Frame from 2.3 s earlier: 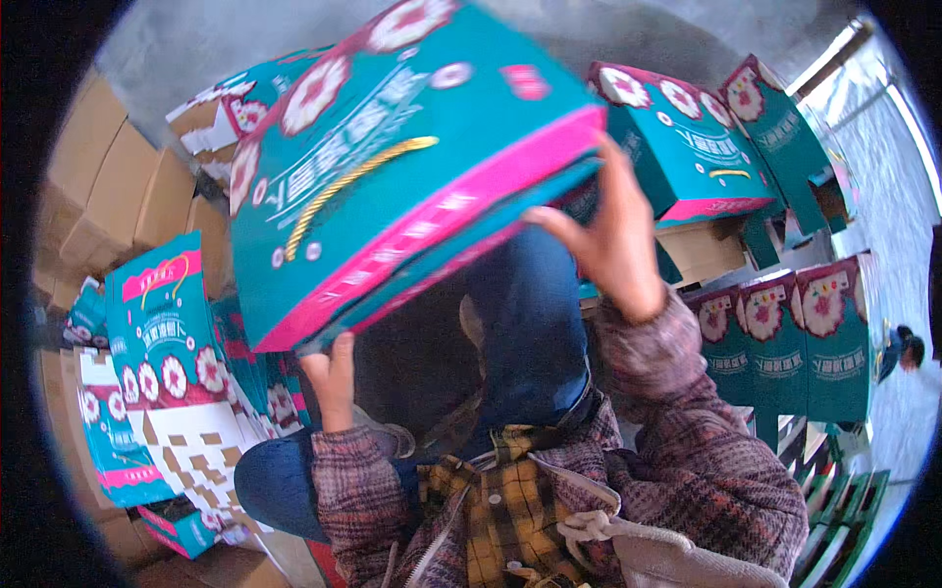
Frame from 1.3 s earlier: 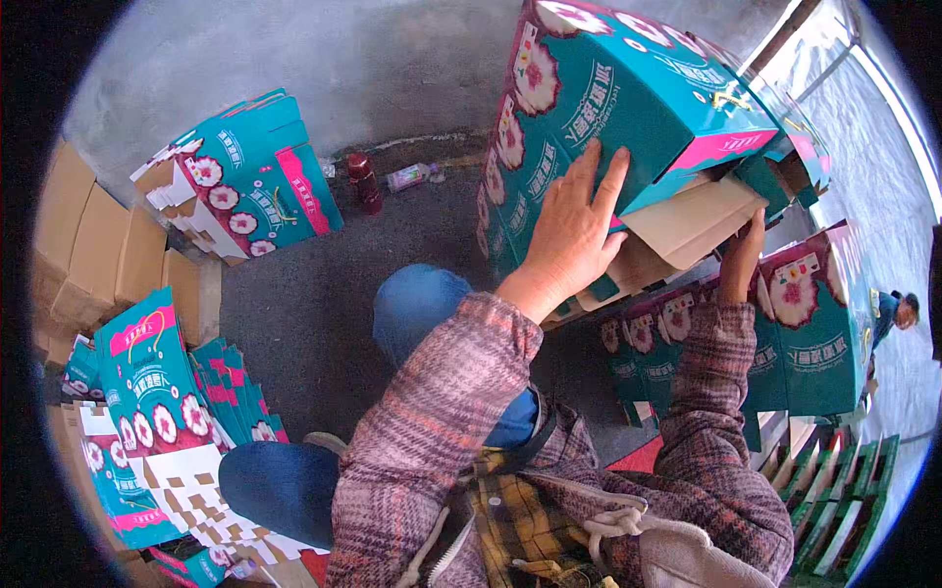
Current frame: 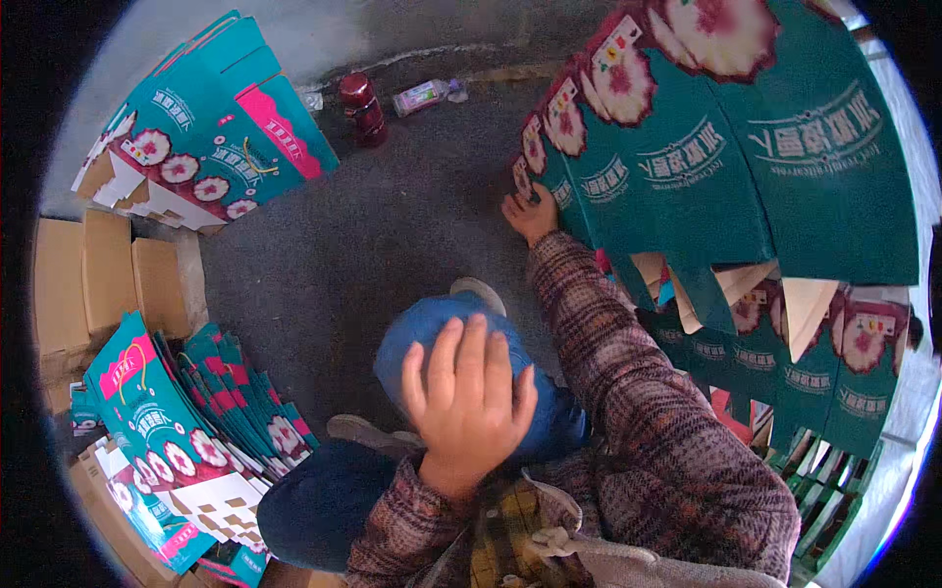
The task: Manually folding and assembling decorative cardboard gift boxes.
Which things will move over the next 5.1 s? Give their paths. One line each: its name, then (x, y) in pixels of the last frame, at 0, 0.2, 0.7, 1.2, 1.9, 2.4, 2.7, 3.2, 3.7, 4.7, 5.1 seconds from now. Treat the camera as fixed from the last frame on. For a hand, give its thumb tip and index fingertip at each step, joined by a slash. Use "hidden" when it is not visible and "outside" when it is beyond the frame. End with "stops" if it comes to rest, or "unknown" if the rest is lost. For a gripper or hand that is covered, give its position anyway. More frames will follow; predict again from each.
teal and pink gift box: (817, 147) (797, 112) (773, 107) (799, 100) (814, 104) (868, 180) stops
stack of assembled teal gift boxes: (648, 154) (645, 153) (644, 160) (681, 150) (714, 142) (743, 218) stops
stack of assembled teal gift boxes: (787, 367) (787, 367) (787, 367) (787, 367) (787, 367) (797, 356) (776, 354) (768, 352) (753, 312) (833, 460) (833, 460)
left hand: (517, 369)/(494, 336) (539, 366)/(516, 331) (547, 364)/(522, 329) (567, 357)/(544, 323) (581, 371)/(559, 337) (565, 371)/(544, 336) (538, 341)/(530, 310) (558, 351)/(553, 320) (584, 368)/(583, 337) (533, 477)/(511, 452) (267, 534)/(265, 523)
right hand: (534, 176)/(524, 183) (537, 179)/(530, 188) (535, 185)/(530, 206) (589, 167)/(575, 188) (635, 150)/(625, 172) (641, 319)/(625, 316) (678, 340)/(666, 334) (690, 334)/(679, 327) (677, 306)/(684, 299) (574, 327)/(548, 296) (421, 462)/(391, 457)

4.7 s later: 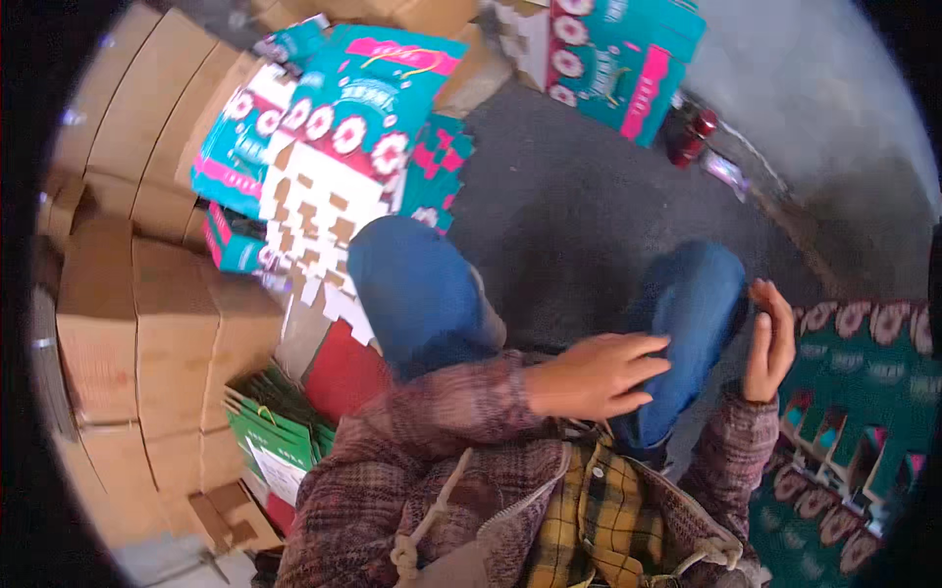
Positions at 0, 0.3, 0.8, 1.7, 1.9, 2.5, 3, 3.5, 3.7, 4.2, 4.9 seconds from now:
teal and pink gift box: (353, 125) (353, 125) (346, 140) (320, 112) (346, 169) (633, 197) (668, 249) (600, 235) (606, 252) (633, 221) (618, 217)
left hand: (647, 379)/(673, 334) (358, 227)/(364, 223) (378, 202)/(362, 181) (420, 140)/(413, 129) (536, 244)/(526, 210) (381, 244)/(402, 205) (555, 345)/(577, 283) (593, 247)/(595, 225) (598, 255)/(595, 212) (533, 259)/(534, 211) (572, 313)/(595, 258)
right hand: (754, 312)/(756, 283) (636, 271)/(625, 249) (629, 261)/(625, 242) (608, 211)/(598, 157) (562, 163)/(600, 131) (824, 199)/(829, 177) (779, 174)/(776, 153) (604, 223)/(636, 179) (614, 227)/(628, 192) (689, 187)/(687, 176) (669, 158)/(668, 143)

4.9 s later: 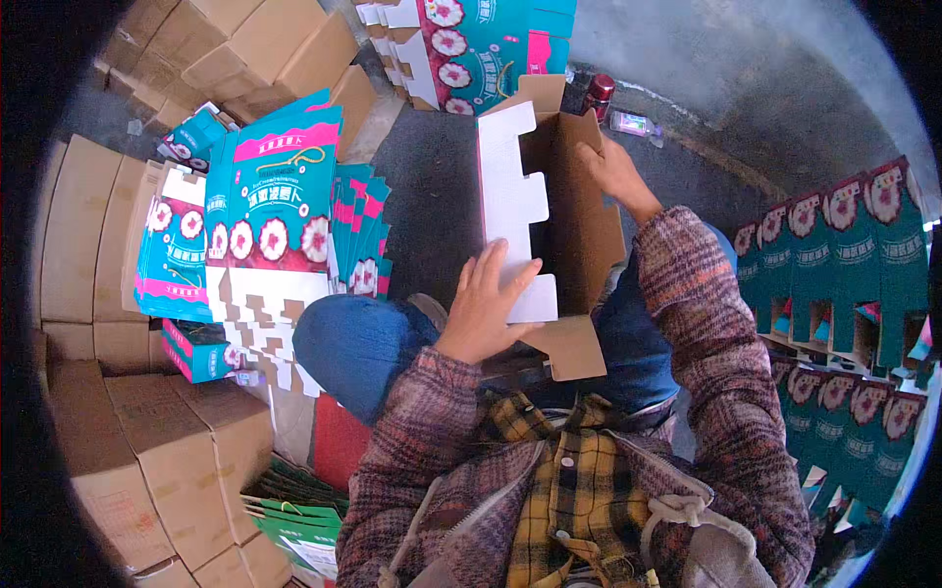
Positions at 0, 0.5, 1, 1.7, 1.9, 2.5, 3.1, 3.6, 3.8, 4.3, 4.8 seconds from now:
teal and pink gift box: (552, 213) (553, 216) (555, 209) (494, 217) (492, 220) (496, 219) (496, 223) (508, 244) (540, 269) (513, 195) (532, 224)
left hand: (537, 317)/(542, 260) (551, 331)/(540, 285) (602, 306)/(581, 268) (483, 292)/(480, 278) (474, 269)/(447, 248) (505, 278)/(477, 244) (500, 278)/(477, 246) (408, 259)/(429, 253) (433, 275)/(443, 282) (395, 254)/(416, 241) (437, 244)/(443, 235)
right hand: (584, 140)/(579, 126) (584, 140)/(584, 131) (588, 137)/(587, 130) (605, 132)/(590, 158) (585, 148)/(585, 158) (560, 226)/(532, 184) (555, 227)/(543, 191) (606, 132)/(589, 155) (594, 181)/(587, 186) (623, 151)/(605, 159) (606, 165)/(603, 175)

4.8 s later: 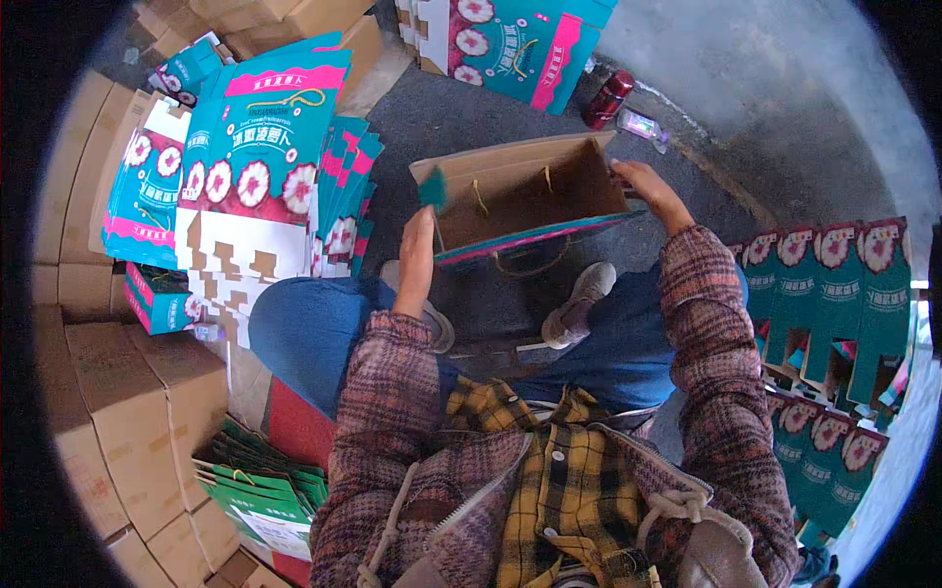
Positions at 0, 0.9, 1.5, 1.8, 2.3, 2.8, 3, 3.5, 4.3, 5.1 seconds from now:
teal and pink gift box: (527, 206) (513, 206) (519, 210) (520, 213) (513, 210) (517, 205) (521, 208) (620, 179) (685, 256) (642, 228)
left hand: (425, 213)/(430, 204) (441, 222)/(430, 218) (427, 215)/(427, 203) (456, 240)/(432, 211) (458, 245)/(436, 212) (431, 215)/(434, 225) (458, 233)/(444, 233) (565, 225)/(553, 204) (631, 265)/(631, 257) (254, 251)/(267, 228)
right hand: (611, 158)/(604, 167) (590, 124)/(587, 141) (586, 191)/(595, 156) (586, 193)/(597, 156) (593, 196)/(603, 197) (580, 183)/(607, 152) (579, 185)/(603, 173) (696, 202)/(707, 181) (703, 333)/(713, 328) (716, 187)/(705, 164)

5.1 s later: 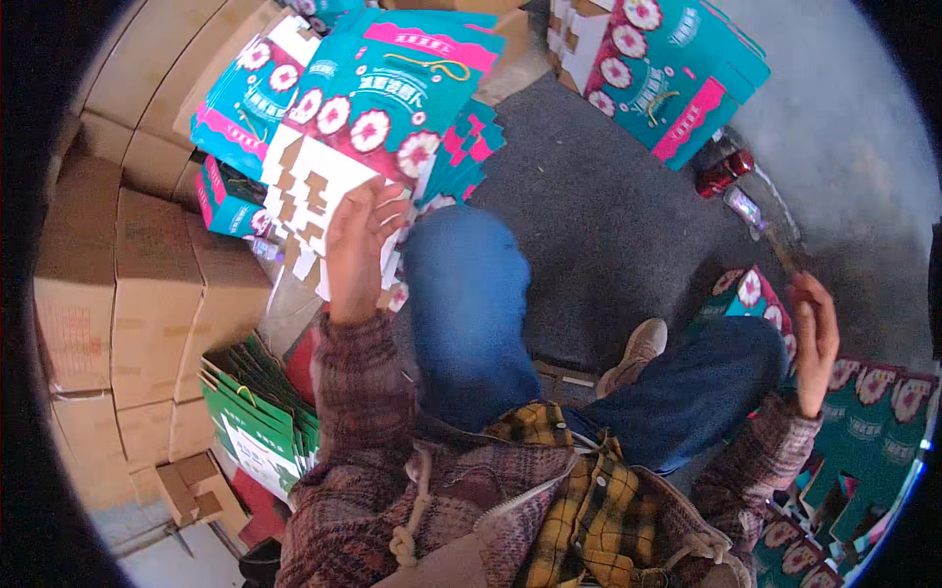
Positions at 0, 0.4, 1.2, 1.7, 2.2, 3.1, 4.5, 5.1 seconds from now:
teal and pink gift box: (371, 121) (373, 122) (358, 109) (574, 92) (640, 207) (693, 235) (687, 244) (688, 244)
left hand: (375, 195)/(392, 178) (418, 170)/(435, 170) (361, 150)/(370, 144) (474, 124)/(461, 96) (592, 143)/(585, 112) (626, 230)/(638, 179) (616, 330)/(644, 278) (623, 309)/(642, 281)
right hand: (805, 303)/(803, 278) (708, 291)/(707, 268) (718, 303)/(721, 284) (741, 288)/(753, 265) (734, 265)/(731, 268) (750, 204)/(741, 207) (740, 157)/(751, 163) (717, 205)/(729, 200)

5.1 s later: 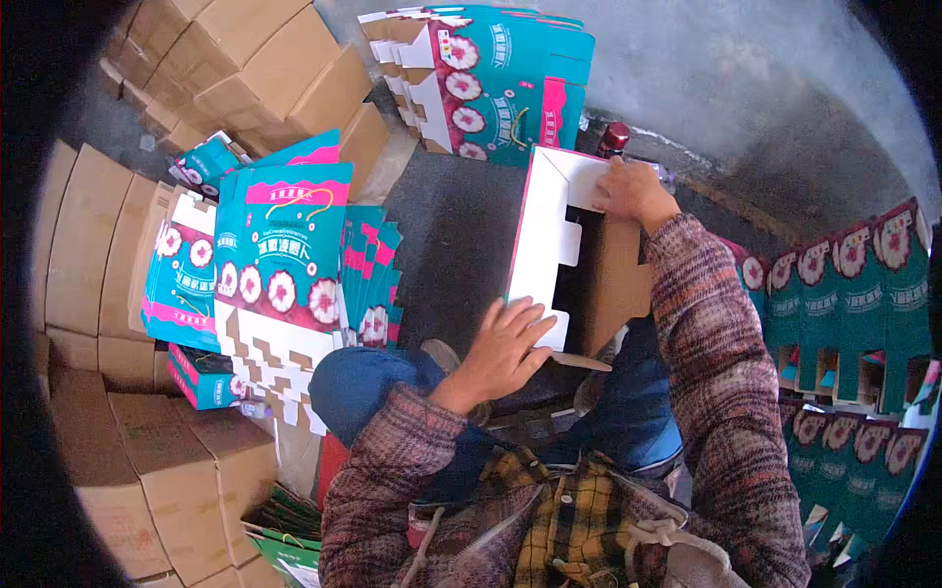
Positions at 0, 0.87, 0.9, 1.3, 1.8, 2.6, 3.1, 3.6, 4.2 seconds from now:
teal and pink gift box: (581, 253) (574, 258) (568, 256) (535, 250) (531, 249) (531, 256) (543, 295) (513, 238) (527, 277)
left hand: (541, 349)/(548, 315) (616, 357)/(601, 319) (605, 351)/(593, 316) (523, 331)/(517, 315) (534, 320)/(515, 288) (455, 300)/(438, 284) (443, 316)/(459, 314) (412, 310)/(424, 300) (454, 301)/(451, 296)
right hand: (596, 197)/(607, 184) (601, 190)/(614, 181) (599, 190)/(613, 182) (594, 173)/(623, 190) (586, 255)/(562, 213) (605, 174)/(611, 164) (601, 186)/(592, 204) (626, 188)/(610, 201) (586, 242)/(594, 234)

